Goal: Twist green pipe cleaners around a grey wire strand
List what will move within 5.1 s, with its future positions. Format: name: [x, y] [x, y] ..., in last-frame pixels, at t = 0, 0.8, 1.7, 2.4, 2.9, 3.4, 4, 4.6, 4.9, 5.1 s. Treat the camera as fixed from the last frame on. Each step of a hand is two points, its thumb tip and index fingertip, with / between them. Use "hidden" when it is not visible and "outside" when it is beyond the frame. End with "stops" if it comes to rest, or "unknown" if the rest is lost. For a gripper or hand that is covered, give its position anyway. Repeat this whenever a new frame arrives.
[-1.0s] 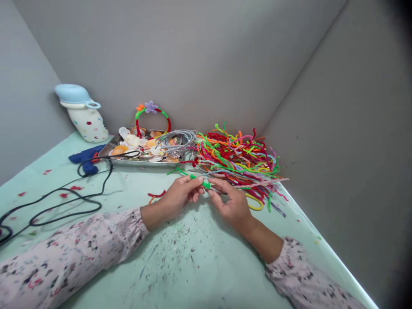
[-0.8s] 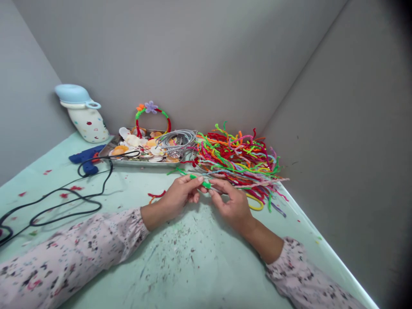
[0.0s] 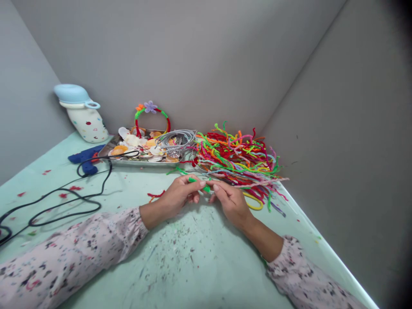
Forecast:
right hand: [215, 186]/[206, 181] [215, 187]/[210, 181] [215, 188]/[211, 181] [213, 189]/[214, 188] [210, 192]/[207, 190] [211, 191]/[209, 190] stops

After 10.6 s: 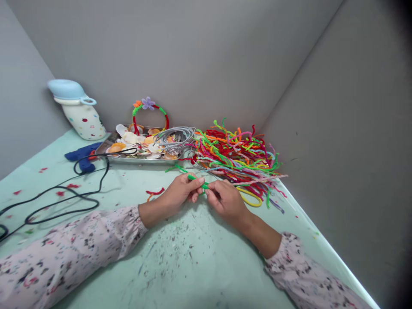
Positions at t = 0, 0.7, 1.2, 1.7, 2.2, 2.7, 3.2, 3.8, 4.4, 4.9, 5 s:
right hand: [208, 191]/[207, 193] [208, 191]/[207, 193] [210, 190]/[210, 195] [209, 190]/[209, 193] [211, 190]/[209, 192] [212, 192]/[209, 183] [215, 190]/[212, 189] [213, 191]/[212, 190] [212, 191]/[212, 190] [211, 188]/[205, 183] [211, 187]/[206, 185]

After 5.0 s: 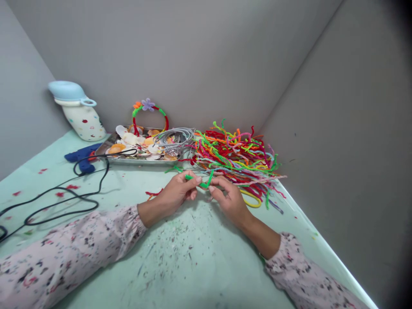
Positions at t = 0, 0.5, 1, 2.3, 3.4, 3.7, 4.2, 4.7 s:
left hand: [203, 178]/[197, 183] [204, 178]/[198, 183] [202, 177]/[197, 183] [201, 174]/[196, 181] [203, 176]/[202, 190] [203, 176]/[202, 190] [203, 176]/[199, 190] [204, 181]/[197, 194]

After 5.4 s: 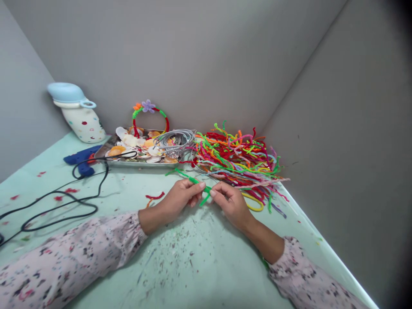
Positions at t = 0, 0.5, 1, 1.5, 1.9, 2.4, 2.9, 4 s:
left hand: [206, 185]/[201, 198] [205, 184]/[199, 197] [205, 185]/[195, 198] [205, 184]/[195, 196] [205, 183]/[195, 197] [205, 183]/[195, 197] [203, 179]/[199, 188] [206, 183]/[202, 187]
right hand: [211, 192]/[212, 199] [211, 193]/[212, 199] [211, 194]/[213, 199] [209, 194]/[211, 199] [209, 195]/[211, 198] [210, 194]/[213, 200] [213, 193]/[212, 190] [213, 195]/[210, 194]

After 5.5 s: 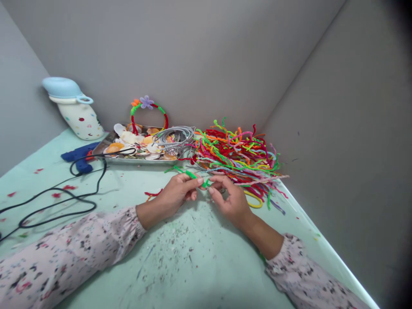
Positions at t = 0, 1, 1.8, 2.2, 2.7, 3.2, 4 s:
left hand: [204, 181]/[203, 185] [205, 180]/[202, 184] [205, 180]/[202, 184] [205, 180]/[202, 184] [205, 180]/[203, 185] [206, 183]/[203, 192] [207, 183]/[202, 194]
right hand: [211, 191]/[210, 181] [211, 190]/[209, 181] [210, 189]/[209, 184] [210, 189]/[208, 189] stops

